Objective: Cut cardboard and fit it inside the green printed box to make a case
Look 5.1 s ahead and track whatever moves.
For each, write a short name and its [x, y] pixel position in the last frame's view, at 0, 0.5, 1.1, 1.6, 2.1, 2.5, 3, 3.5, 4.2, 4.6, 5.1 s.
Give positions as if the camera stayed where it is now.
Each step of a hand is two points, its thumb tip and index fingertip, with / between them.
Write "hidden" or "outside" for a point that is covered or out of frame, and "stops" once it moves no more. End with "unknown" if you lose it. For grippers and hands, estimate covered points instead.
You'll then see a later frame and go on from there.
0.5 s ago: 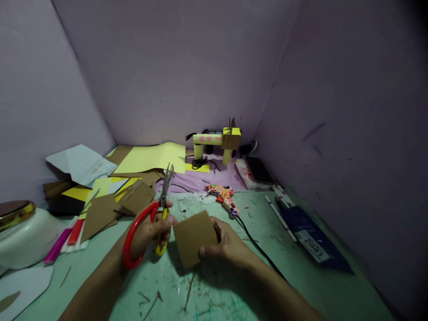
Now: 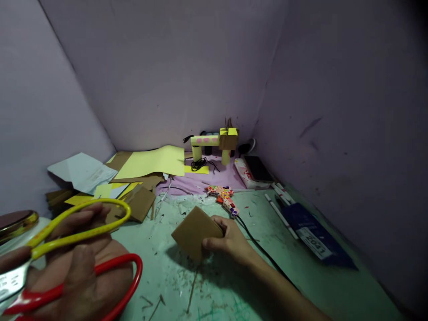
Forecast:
scissors with red and yellow handles: [145, 210] [125, 212] [172, 226] [164, 225] [163, 221] [172, 226] [176, 227] [182, 231] [184, 237] [184, 238] [180, 226]
stacked brown cardboard squares: [197, 235] [200, 238] [204, 247] [208, 233] [213, 230] [213, 230] [206, 241] [203, 252] [203, 253] [203, 256] [217, 229]
right hand: [204, 244]/[207, 234] [209, 242]/[202, 235] [203, 236]/[207, 244] [204, 229]/[199, 218] [213, 222]/[211, 214] [214, 222]/[208, 214] [201, 236]/[190, 228] [206, 233]/[205, 229] [204, 234]/[204, 236] [197, 242]/[202, 242] [221, 213]/[222, 215]

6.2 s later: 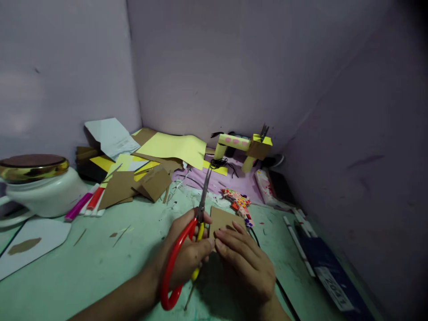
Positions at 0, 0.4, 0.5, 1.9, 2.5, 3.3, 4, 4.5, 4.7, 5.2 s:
scissors with red and yellow handles: [199, 218] [188, 205] [190, 207] [221, 243] [217, 240] [214, 231] [213, 230] [216, 233] stops
stacked brown cardboard squares: [227, 228] [221, 217] [221, 220] [281, 239] [274, 230] [268, 228] [274, 225] [265, 230] [264, 230] [261, 229]
left hand: [219, 239]/[210, 223] [202, 226]/[199, 210] [201, 228]/[201, 214] [205, 242]/[223, 227] [197, 245]/[218, 232] [196, 234]/[214, 218] [199, 244]/[216, 222] [199, 244]/[218, 226] [197, 244]/[218, 228] [193, 245]/[214, 231]
right hand: [221, 251]/[212, 244] [249, 230]/[246, 206] [245, 226]/[232, 211] [285, 238]/[276, 245] [264, 234]/[266, 230] [249, 232]/[258, 221] [266, 226]/[266, 216] [249, 232]/[251, 223] [252, 235]/[251, 228] [251, 231]/[251, 217]

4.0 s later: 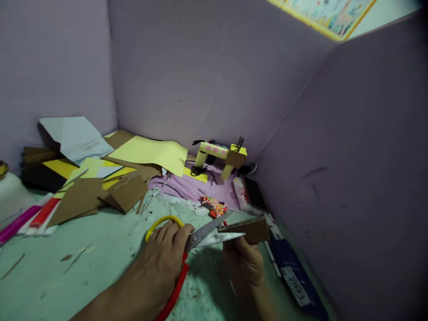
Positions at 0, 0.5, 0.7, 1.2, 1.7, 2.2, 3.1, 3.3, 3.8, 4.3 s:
scissors with red and yellow handles: [190, 242] [193, 244] [193, 246] [194, 245] [193, 243] [193, 243] [181, 239] [182, 236] [181, 241] [164, 227]
stacked brown cardboard squares: [246, 233] [239, 238] [238, 238] [235, 237] [233, 238] [232, 238] [217, 238] [216, 239] [217, 240] [233, 230]
left hand: [174, 258]/[193, 232] [174, 258]/[195, 237] [171, 259]/[195, 238] [167, 260]/[191, 242] [173, 258]/[194, 238] [167, 258]/[191, 237] [168, 247]/[180, 248] [164, 248]/[182, 239] [162, 248]/[174, 254] [157, 233]/[161, 241]
right hand: [239, 234]/[240, 224] [224, 242]/[227, 232] [227, 244]/[226, 237] [226, 240]/[227, 226] [221, 239]/[220, 228] [219, 238]/[219, 227] [216, 234]/[215, 231] [216, 237]/[215, 233] [217, 235]/[217, 234] [233, 223]/[234, 218]

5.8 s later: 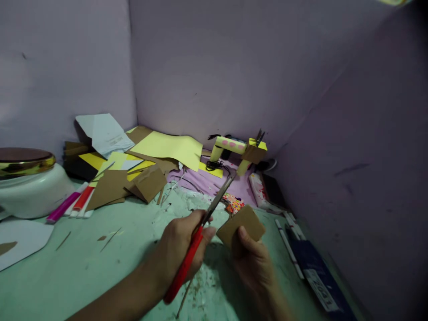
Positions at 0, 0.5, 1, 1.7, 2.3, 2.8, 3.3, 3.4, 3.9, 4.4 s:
scissors with red and yellow handles: [201, 226] [206, 236] [208, 239] [210, 239] [206, 237] [205, 239] [207, 237] stops
stacked brown cardboard squares: [241, 229] [266, 228] [264, 230] [259, 231] [258, 231] [256, 232] [256, 236] [255, 237] [254, 235] [251, 236]
left hand: [211, 228]/[212, 224] [189, 248]/[207, 221] [192, 251]/[211, 223] [199, 254]/[215, 225] [188, 248]/[207, 225] [186, 247]/[203, 242] [189, 249]/[207, 237] [187, 250]/[205, 239] [186, 256]/[205, 237] [190, 247]/[203, 244]
right hand: [240, 227]/[242, 216] [264, 223]/[266, 212] [261, 228]/[262, 210] [256, 229]/[255, 211] [253, 230]/[251, 215] [252, 229]/[250, 215] [247, 233]/[247, 222] [246, 233]/[246, 221] [245, 230]/[247, 219] [244, 230]/[250, 218]

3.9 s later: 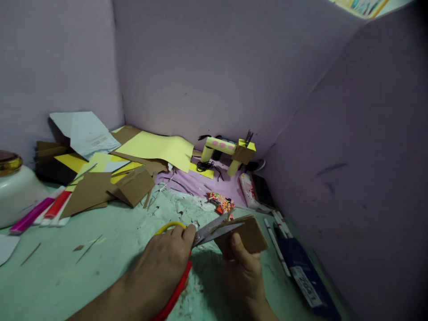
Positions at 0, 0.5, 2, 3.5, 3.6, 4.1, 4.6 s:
scissors with red and yellow handles: [194, 240] [196, 238] [201, 231] [206, 234] [204, 233] [207, 234] [203, 234]
left hand: [172, 262]/[193, 241] [176, 252]/[191, 248] [184, 245]/[197, 236] [195, 253]/[203, 243] [191, 251]/[201, 240] [190, 251]/[202, 235] [184, 247]/[198, 234]

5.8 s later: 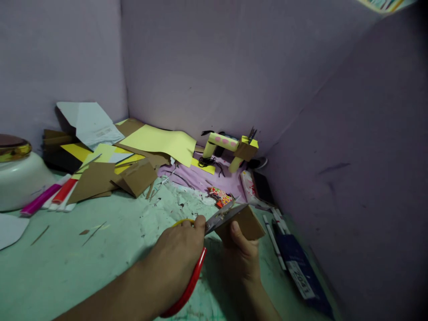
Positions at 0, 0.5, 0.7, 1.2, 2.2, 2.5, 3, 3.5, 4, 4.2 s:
scissors with red and yellow handles: [204, 229] [202, 228] [202, 228] [202, 228] [182, 197] [176, 190] [188, 205] [177, 197] [174, 194] [173, 192]
stacked brown cardboard squares: [239, 225] [241, 225] [238, 225] [237, 225] [228, 225] [225, 227] [215, 231] [214, 227] [209, 232] [204, 232]
left hand: [187, 244]/[201, 227] [185, 246]/[199, 230] [182, 243]/[197, 230] [180, 252]/[197, 231] [195, 210]/[192, 198] [191, 200]/[186, 193] [205, 225]/[199, 211] [187, 206]/[180, 195] [178, 198]/[179, 192] [198, 220]/[195, 229]
right hand: [232, 221]/[234, 211] [233, 221]/[234, 210] [231, 221]/[232, 210] [230, 221]/[233, 210] [226, 222]/[225, 204] [225, 224]/[221, 204] [210, 234]/[205, 217] [214, 223]/[211, 208] [207, 236]/[210, 212] [196, 248]/[204, 212]

